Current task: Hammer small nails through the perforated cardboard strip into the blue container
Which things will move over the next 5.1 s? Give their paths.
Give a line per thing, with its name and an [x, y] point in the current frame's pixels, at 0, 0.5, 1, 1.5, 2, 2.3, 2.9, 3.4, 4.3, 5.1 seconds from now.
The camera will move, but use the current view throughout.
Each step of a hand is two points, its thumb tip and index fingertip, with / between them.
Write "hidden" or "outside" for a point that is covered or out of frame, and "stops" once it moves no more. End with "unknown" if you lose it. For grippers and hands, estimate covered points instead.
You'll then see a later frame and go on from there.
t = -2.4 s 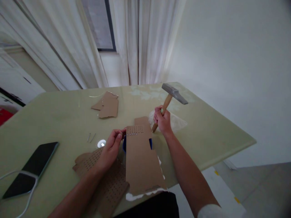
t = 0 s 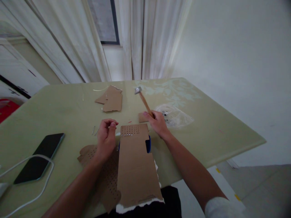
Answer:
hammer with wooden handle: [144, 102] [164, 97] [165, 97] [166, 97] [161, 97] [154, 110] [152, 131] [153, 126] [152, 129] [151, 134]
long cardboard strip with perforated end: [136, 163] [136, 164] [136, 164] [137, 164] [138, 164] [140, 162] [141, 161] stops
small metal nail: [113, 127] [124, 130] [132, 133] [133, 132] [135, 132] [135, 131] [136, 132] [137, 131] [137, 131] [135, 135]
left hand: [115, 121]/[114, 123] [121, 127]/[121, 127] [129, 131]/[130, 131] [129, 132]/[131, 132] [132, 131]/[133, 131] [133, 131]/[135, 131] [134, 132]/[136, 132] [134, 132]/[137, 132] [135, 133]/[136, 133] [137, 138]/[137, 128]
right hand: [143, 112]/[151, 120] [156, 106]/[159, 116] [157, 106]/[158, 117] [157, 106]/[159, 118] [157, 105]/[155, 111] [157, 122]/[158, 128] [160, 141]/[167, 151] [160, 139]/[167, 148] [157, 142]/[166, 154] [154, 144]/[163, 155]

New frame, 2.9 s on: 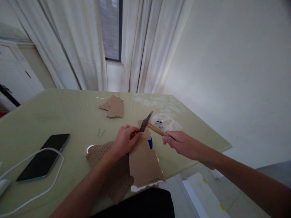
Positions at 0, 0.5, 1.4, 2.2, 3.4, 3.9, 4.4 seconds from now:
hammer with wooden handle: [156, 130] [157, 126] [156, 128] [154, 133] [177, 127] [181, 128] [174, 128]
right hand: [162, 136]/[166, 144] [162, 134]/[166, 142] [160, 136]/[166, 147] [158, 139]/[163, 149] [172, 133]/[171, 139] [175, 132]/[171, 140] [163, 136]/[164, 146]

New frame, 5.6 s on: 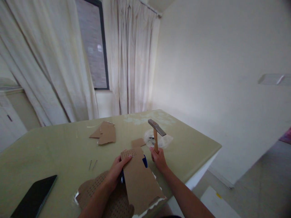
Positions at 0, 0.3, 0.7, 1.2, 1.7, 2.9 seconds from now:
hammer with wooden handle: [156, 137] [150, 131] [146, 131] [148, 129] [147, 130] [149, 127]
right hand: [150, 147]/[155, 157] [146, 142]/[151, 150] [144, 140]/[149, 147] stops

